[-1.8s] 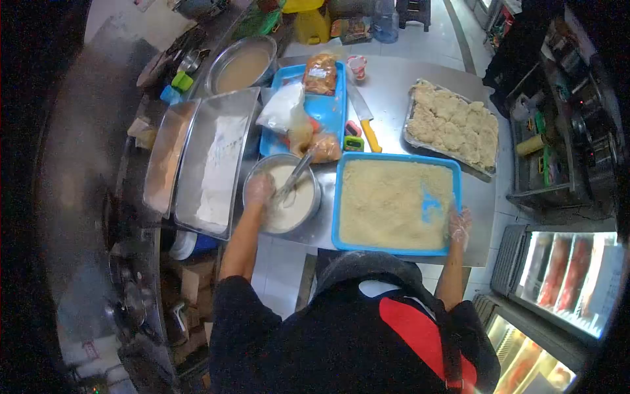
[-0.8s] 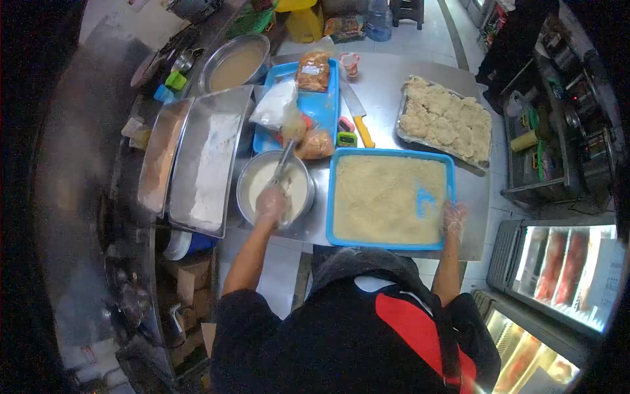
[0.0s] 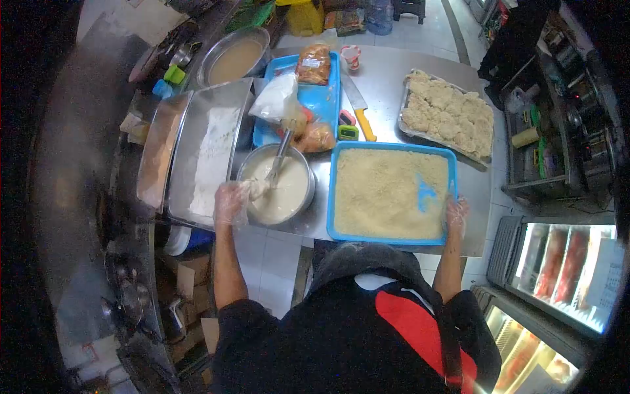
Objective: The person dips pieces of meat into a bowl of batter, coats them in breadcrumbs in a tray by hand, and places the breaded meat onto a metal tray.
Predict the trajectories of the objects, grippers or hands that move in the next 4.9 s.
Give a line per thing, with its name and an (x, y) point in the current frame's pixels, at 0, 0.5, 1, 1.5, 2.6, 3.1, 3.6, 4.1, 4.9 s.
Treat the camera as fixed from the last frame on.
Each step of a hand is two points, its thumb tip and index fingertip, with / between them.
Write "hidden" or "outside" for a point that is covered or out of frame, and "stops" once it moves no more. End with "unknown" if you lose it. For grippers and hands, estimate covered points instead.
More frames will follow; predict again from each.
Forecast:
piece of meat: (255, 189) (270, 183) (268, 198) (274, 185) (265, 185) (263, 186) (378, 194) stops
metal whisk: (279, 158) (292, 161) (295, 172) (291, 160) (287, 167) stops
left hand: (243, 189)/(243, 191) (276, 188)/(273, 192) (255, 203)/(253, 201) (252, 171)/(251, 169) (258, 180)/(254, 181) (263, 184)/(251, 185) (350, 210)/(345, 201) (269, 196)/(266, 193) (272, 192)/(270, 189)
right hand: (449, 205)/(452, 197) (450, 204)/(453, 195) (450, 203)/(453, 194) (449, 206)/(451, 195) (450, 203)/(454, 198) (456, 200)/(459, 196) (400, 218)/(424, 188) (398, 199)/(410, 176) (391, 194)/(397, 183)

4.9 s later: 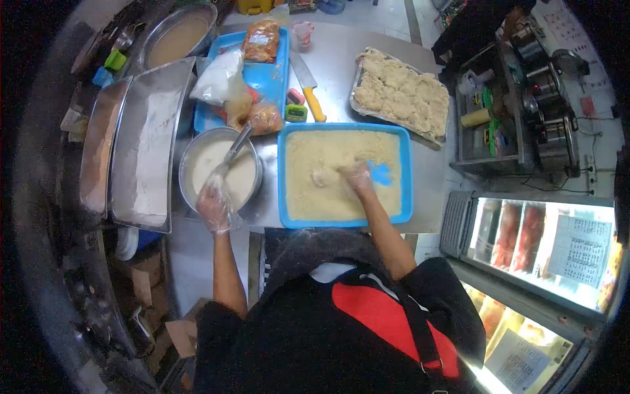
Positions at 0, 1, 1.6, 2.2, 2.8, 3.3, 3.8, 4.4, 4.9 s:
piece of meat: (326, 176) (326, 176) (346, 170) (331, 190) (336, 186) (350, 164) (355, 178) (392, 112) (400, 107)
right hand: (343, 174)/(348, 163) (347, 163)/(361, 147) (346, 186)/(361, 153) (333, 179)/(341, 163) (334, 179)/(339, 166) (345, 161)/(347, 153) (361, 167)/(363, 164) (390, 116)/(395, 112) (401, 179)/(411, 180)

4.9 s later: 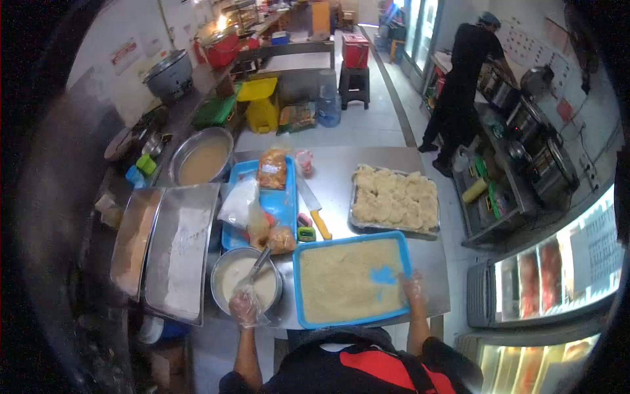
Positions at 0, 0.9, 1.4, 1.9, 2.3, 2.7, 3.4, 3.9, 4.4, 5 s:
left hand: (249, 289)/(247, 294) (248, 291)/(246, 296) (248, 290)/(246, 293) (249, 291)/(246, 293) (247, 292)/(244, 295) (247, 292)/(244, 297) (247, 291)/(243, 293) (241, 295)/(231, 288) (248, 299)/(234, 289) (240, 299)/(234, 291)
right hand: (403, 274)/(412, 273) (379, 214)/(381, 211) (383, 216)/(383, 215) (382, 224)/(383, 223) (377, 224)/(379, 225) (407, 263)/(415, 263) (408, 290)/(413, 285) (407, 293)/(408, 286) (419, 285)/(415, 288) (423, 284)/(422, 287)

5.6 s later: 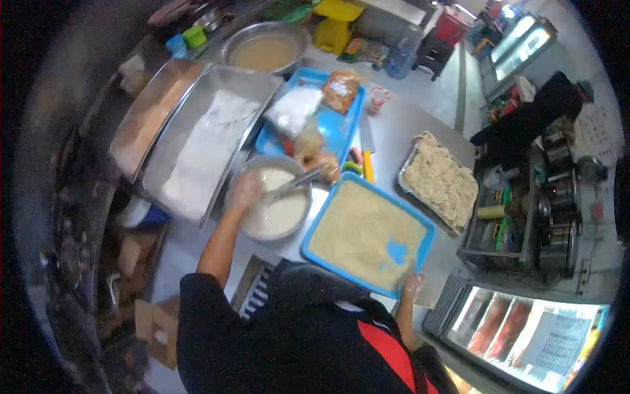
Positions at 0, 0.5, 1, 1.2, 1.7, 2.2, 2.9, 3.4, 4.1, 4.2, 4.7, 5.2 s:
piece of meat: hidden hidden hidden hidden hidden hidden (262, 204) (263, 204) (257, 197) (264, 201) (252, 192) (265, 210)
left hand: (258, 183)/(255, 181) (258, 181)/(257, 180) (260, 181)/(258, 179) (258, 182)/(256, 181) (256, 179)/(255, 177) (255, 186)/(248, 181) (257, 207)/(252, 202) (257, 207)/(252, 205) (257, 202)/(253, 200) (264, 211)/(259, 209) (244, 191)/(240, 187) (255, 188)/(254, 186)
right hand: (408, 276)/(413, 271) (406, 272)/(411, 268) (407, 273)/(411, 269) (410, 271)/(413, 267) (410, 272)/(414, 267) (409, 273)/(413, 265) (424, 275)/(417, 263) (426, 274)/(419, 261) (425, 273)/(421, 262) (416, 272)/(416, 261) (421, 273)/(423, 271) (425, 274)/(418, 261)

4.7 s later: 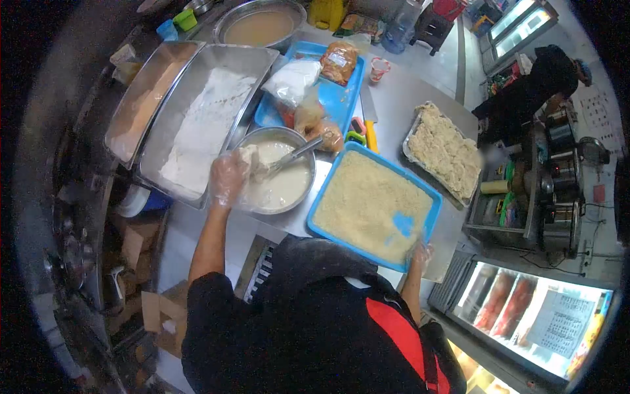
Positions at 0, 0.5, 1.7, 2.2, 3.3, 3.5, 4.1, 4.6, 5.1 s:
piece of meat: (252, 164) (267, 184) (263, 179) (265, 174) (265, 174) (263, 186) (269, 183) (262, 169) (260, 167)
left hand: (244, 164)/(239, 161) (256, 162)/(254, 160) (254, 171)/(251, 165) (251, 164)/(244, 159) (261, 187)/(257, 185) (261, 187)/(255, 184) (253, 168)/(246, 166) (245, 163)/(240, 161) (249, 163)/(243, 160)
right hand: (428, 245)/(431, 243) (433, 246)/(425, 233) (422, 246)/(427, 239) (413, 247)/(415, 246) (420, 248)/(424, 242) (416, 242)/(421, 236) (415, 244)/(418, 240) stops

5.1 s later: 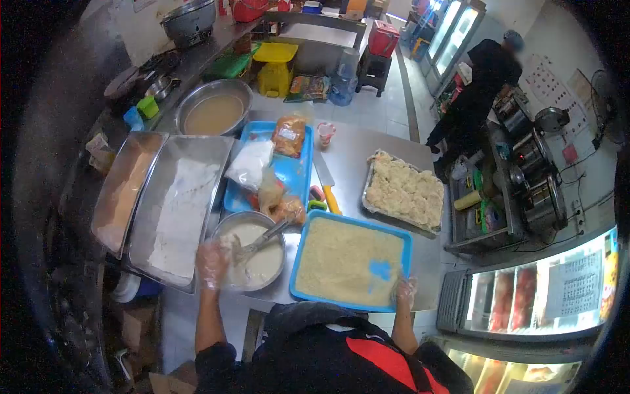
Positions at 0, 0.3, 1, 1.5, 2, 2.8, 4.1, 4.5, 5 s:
piece of meat: (236, 251) (248, 257) (248, 259) (247, 265) (248, 266) (244, 262) (248, 257) (242, 253) (233, 243)
left hand: (226, 248)/(220, 247) (250, 261)/(245, 259) (247, 260)/(242, 257) (230, 256)/(224, 253) (231, 252)/(228, 251) (226, 261)/(221, 257) (231, 246)/(228, 243) (226, 242)/(218, 238) (221, 237)/(215, 233)

